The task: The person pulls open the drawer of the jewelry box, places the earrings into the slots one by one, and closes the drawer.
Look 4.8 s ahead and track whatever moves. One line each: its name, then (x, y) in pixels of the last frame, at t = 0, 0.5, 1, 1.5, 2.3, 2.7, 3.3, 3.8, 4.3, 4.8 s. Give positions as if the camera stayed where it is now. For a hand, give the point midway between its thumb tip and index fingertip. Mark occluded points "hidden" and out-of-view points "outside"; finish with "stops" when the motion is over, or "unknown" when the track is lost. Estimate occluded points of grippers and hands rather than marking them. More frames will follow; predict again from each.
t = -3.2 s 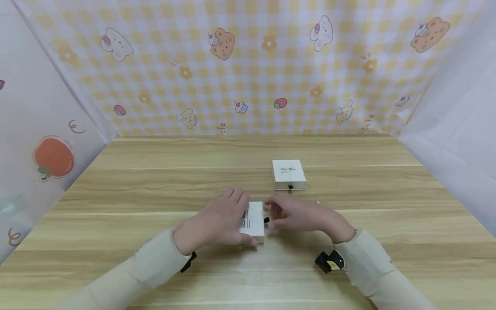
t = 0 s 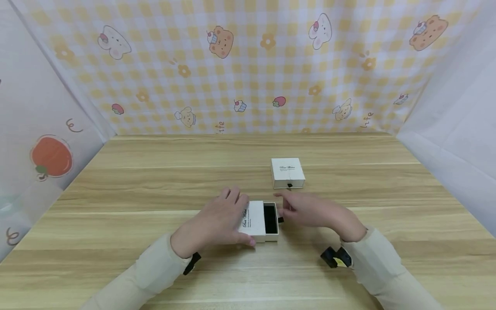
white jewelry box drawer with black lining: (270, 220) (271, 220) (271, 220) (271, 221) (275, 221) (279, 220) (282, 220) stops
left hand: (246, 228) (247, 227) (248, 226) (247, 226) (247, 226) (247, 226) (246, 227) (250, 223) (273, 218) (272, 222)
right hand: (274, 206) (266, 218) (265, 221) (267, 222) (275, 220) (283, 220) unknown

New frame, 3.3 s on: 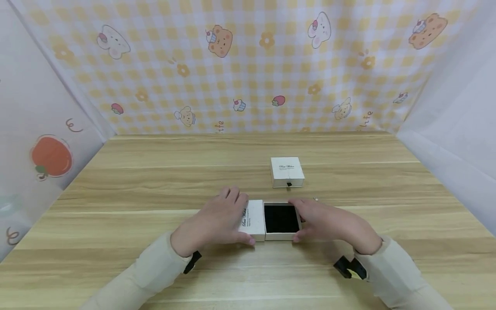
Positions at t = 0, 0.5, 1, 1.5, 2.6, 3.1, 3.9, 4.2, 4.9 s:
left hand: (245, 226) (249, 222) (272, 217) (271, 221) stops

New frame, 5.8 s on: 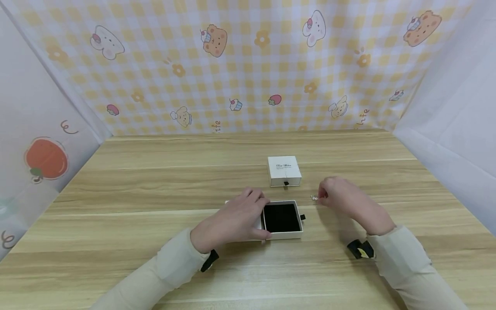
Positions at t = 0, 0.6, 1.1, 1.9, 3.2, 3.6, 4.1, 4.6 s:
small silver earring: (316, 199) (308, 196) (299, 199) (284, 208) (275, 213) stops
right hand: (318, 202) (309, 201) (298, 201) (286, 211) (277, 215) stops

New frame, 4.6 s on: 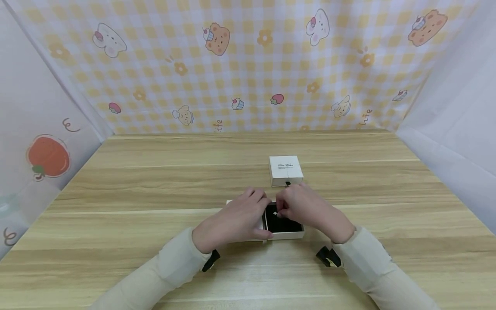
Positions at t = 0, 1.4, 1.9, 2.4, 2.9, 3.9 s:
right hand: (277, 217) (311, 190) (315, 197) stops

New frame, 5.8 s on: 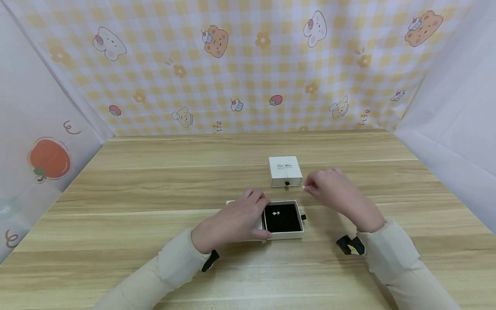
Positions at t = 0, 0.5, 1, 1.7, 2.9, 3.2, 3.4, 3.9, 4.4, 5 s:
small silver earring: (304, 188) (293, 195) (282, 207) (276, 219) (275, 224) stops
right hand: (303, 191) (292, 198) (285, 212) (279, 223) (278, 226) (279, 225) (279, 226) (280, 227) (280, 227) (278, 214)

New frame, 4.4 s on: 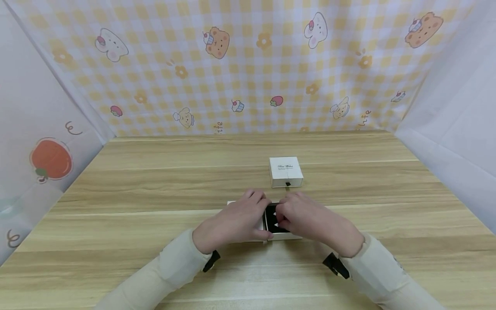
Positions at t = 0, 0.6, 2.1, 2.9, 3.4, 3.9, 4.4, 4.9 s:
left hand: (269, 222) (269, 222) (268, 219) (254, 222) stops
right hand: (281, 227) (279, 215) (286, 222) (284, 222) (283, 222) (279, 221) (278, 221) (275, 220)

